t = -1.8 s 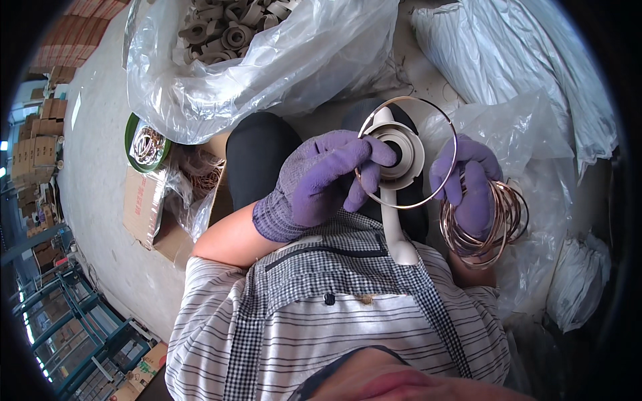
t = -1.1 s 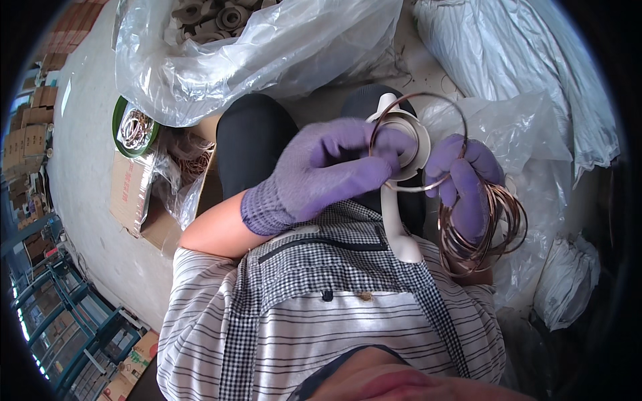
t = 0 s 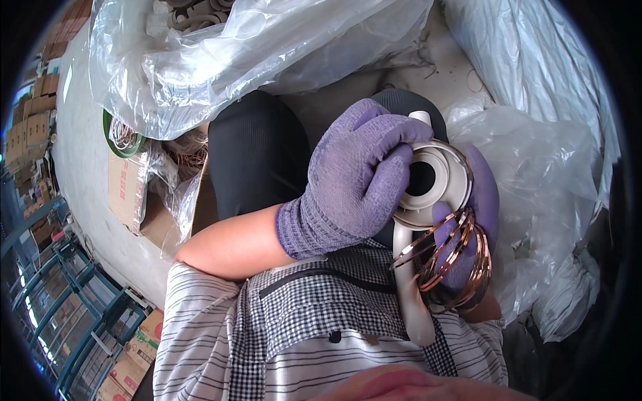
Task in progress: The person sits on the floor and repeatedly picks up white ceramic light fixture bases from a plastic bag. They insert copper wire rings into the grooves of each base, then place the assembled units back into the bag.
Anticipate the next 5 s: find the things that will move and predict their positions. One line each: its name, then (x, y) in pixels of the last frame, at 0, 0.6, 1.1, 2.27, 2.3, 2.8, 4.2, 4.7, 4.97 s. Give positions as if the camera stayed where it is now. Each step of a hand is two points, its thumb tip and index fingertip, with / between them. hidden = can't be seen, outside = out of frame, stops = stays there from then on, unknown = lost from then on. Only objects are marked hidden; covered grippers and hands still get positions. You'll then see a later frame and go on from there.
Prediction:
white plastic jug top with handle: (425, 184) (425, 184) (421, 185) (427, 190) (426, 190) (431, 186) (529, 230) hidden hidden
bundle of copper rings: (451, 257) (457, 260) (451, 261) (455, 254) (455, 253) (454, 245) (507, 298) (531, 258) (542, 257)
left hand: (399, 154)/(417, 136) (408, 163)/(430, 131) (400, 164)/(426, 137) (398, 223)/(432, 137) (397, 224)/(429, 136) (409, 227)/(442, 134) (435, 234)/(458, 182) outside (279, 6)/outside
right hand: (435, 199)/(460, 155) (439, 194)/(453, 157) (420, 218)/(460, 156) (419, 227)/(450, 157) (418, 229)/(450, 156) (419, 213)/(453, 154) (511, 240)/(517, 213) (545, 245)/(541, 239) (559, 232)/(555, 218)

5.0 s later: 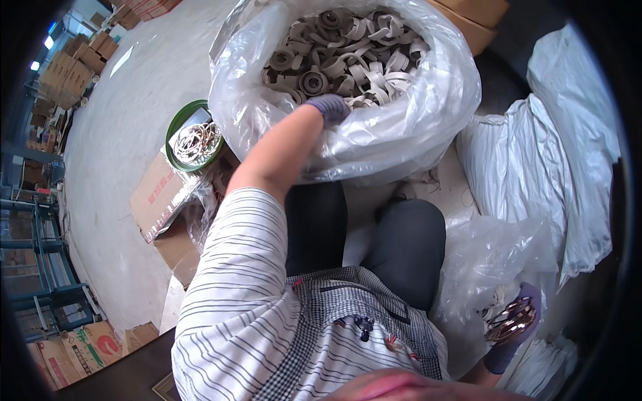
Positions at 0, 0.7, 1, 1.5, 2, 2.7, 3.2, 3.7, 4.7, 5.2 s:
white plastic jug top with handle: hidden (320, 66) (379, 128) (429, 249) (442, 256) (442, 256) (442, 256) (442, 256) (439, 249) (436, 250)
bundle of copper rings: (510, 320) (463, 314) (472, 305) (472, 291) (453, 291) (491, 306) (470, 314) (469, 308) (445, 288) (446, 288)
single copper ring: hidden hidden hidden hidden (453, 271) (447, 257) (448, 260) (437, 270) (436, 255) (433, 255)
left hand: (346, 110)/(341, 100) (327, 82)/(316, 72) (362, 159)/(361, 130) (404, 278)/(436, 245) (448, 261)/(444, 265) (425, 217)/(432, 234) (429, 220)/(437, 236) (431, 259)/(442, 239) (421, 242)/(435, 230) (417, 247)/(431, 230)
right hand: (523, 299)/(519, 290) (473, 283)/(468, 274) (478, 269)/(474, 256) (481, 251)/(471, 234) (459, 254)/(478, 226) (498, 281)/(497, 258) (458, 283)/(469, 269) (457, 277)/(460, 255) (446, 257)/(454, 240) (446, 257)/(453, 236)

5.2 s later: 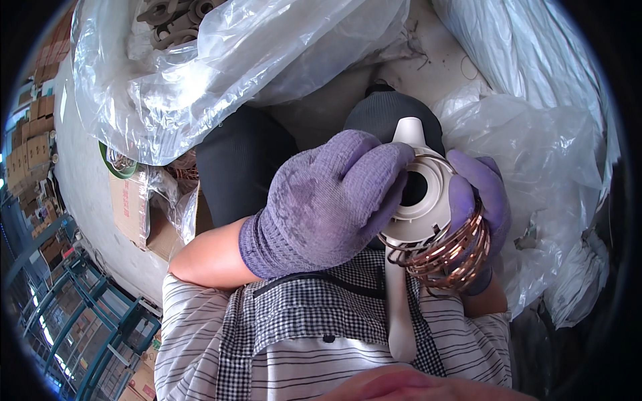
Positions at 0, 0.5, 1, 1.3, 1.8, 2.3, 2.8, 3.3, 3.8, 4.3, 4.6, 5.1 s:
white plastic jug top with handle: (414, 196) (413, 197) (416, 196) (412, 194) (399, 189) (388, 263) (568, 230) hidden hidden hidden hidden hidden
white plastic jug top with handle: hidden hidden hidden hidden hidden hidden hidden hidden (204, 32) outside (382, 159) (411, 225)
bundle of copper rings: (445, 250) (444, 253) (470, 243) (468, 235) (460, 235) (427, 289) (545, 267) (543, 252) (486, 252) (473, 243) (503, 220) (486, 238)
single copper ring: (417, 194) (416, 195) (415, 193) (410, 190) (396, 180) (401, 237) hidden hidden hidden hidden hidden hidden
left hand: (386, 184)/(401, 154) (383, 188)/(398, 153) (385, 241)/(411, 145) (382, 230)/(399, 138) (381, 215)/(391, 127) (369, 279)/(397, 171) (328, 198)/(340, 124) (185, 18)/(179, 7) (231, 40)/(219, 30) outside (349, 181)/(358, 178) (396, 272)/(435, 214)
right hand: (443, 192)/(450, 153) (436, 195)/(450, 171) (434, 188)/(445, 154) (447, 175)/(436, 151) (430, 180)/(428, 140) (417, 243)/(456, 218) (564, 258)/(580, 244) (566, 241)/(577, 224) (500, 213)/(510, 200) (485, 201)/(491, 187) (502, 159)/(487, 116) (485, 173)/(469, 132)

